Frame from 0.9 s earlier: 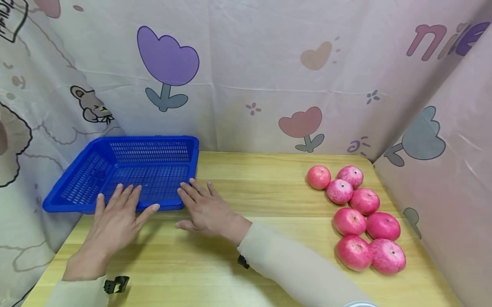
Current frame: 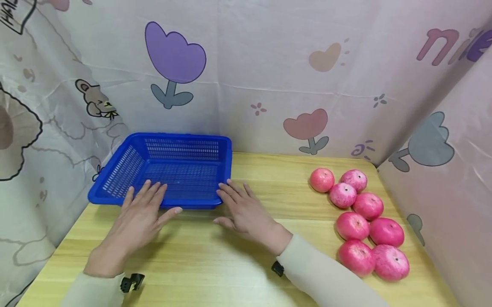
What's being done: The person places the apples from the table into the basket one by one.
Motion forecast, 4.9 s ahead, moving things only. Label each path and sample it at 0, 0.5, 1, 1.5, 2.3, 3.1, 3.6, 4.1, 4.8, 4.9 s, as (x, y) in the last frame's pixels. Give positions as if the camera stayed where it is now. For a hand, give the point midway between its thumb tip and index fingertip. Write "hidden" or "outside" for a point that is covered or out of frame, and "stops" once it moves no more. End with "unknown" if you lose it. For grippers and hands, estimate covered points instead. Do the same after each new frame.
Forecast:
blue plastic basket: (166, 171) (190, 172) (215, 174) (233, 176) (247, 181) stops
left hand: (165, 197) (162, 195) (161, 192) (177, 189) (193, 197) (196, 192) stops
right hand: (210, 206) (236, 205) (259, 206) (276, 199) (293, 192) (297, 195) (296, 195) unknown

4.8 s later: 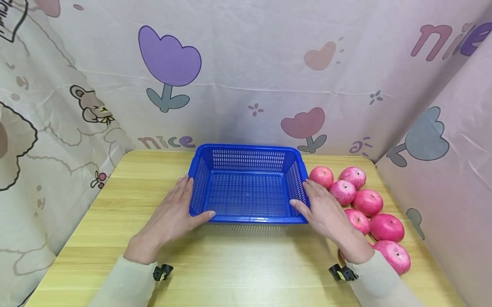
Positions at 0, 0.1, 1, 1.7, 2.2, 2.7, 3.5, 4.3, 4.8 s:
small red apple: (321, 178) (321, 178) (321, 178) (320, 176) (319, 176) (319, 171) (285, 143) (235, 152) (224, 165)
right hand: (296, 192) (297, 188) (319, 159) (315, 173) (315, 173) (315, 168) (278, 141) (226, 152) (216, 166)

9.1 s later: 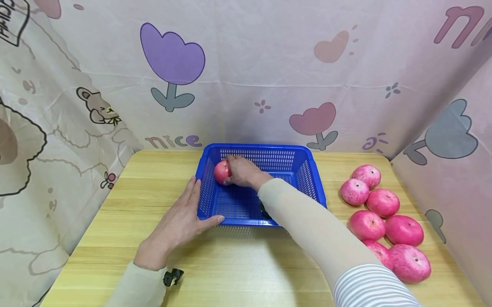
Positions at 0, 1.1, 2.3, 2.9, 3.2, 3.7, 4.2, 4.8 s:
right hand: (220, 173) (224, 163) (269, 147) (306, 147) (320, 149) (343, 171) (349, 189) (346, 186)

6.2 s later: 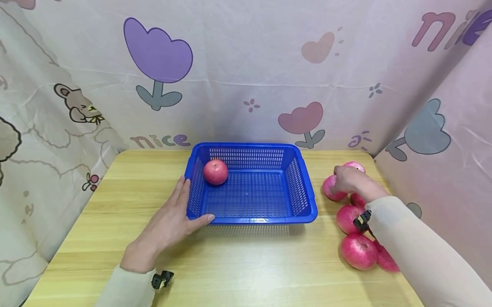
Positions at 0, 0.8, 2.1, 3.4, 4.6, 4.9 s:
mottled pink apple: (335, 188) (335, 183) (298, 148) (248, 174) stops
right hand: (330, 185) (329, 178) (292, 145) (239, 168) stops

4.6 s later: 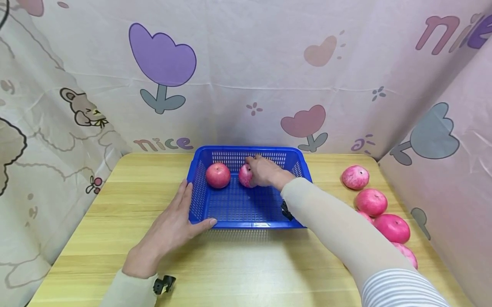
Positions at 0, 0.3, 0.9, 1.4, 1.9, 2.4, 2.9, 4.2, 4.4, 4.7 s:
right hand: (242, 173) (242, 173) (241, 173) (242, 173) (242, 174) (242, 174) (242, 173) (292, 152) (311, 149) (330, 152)

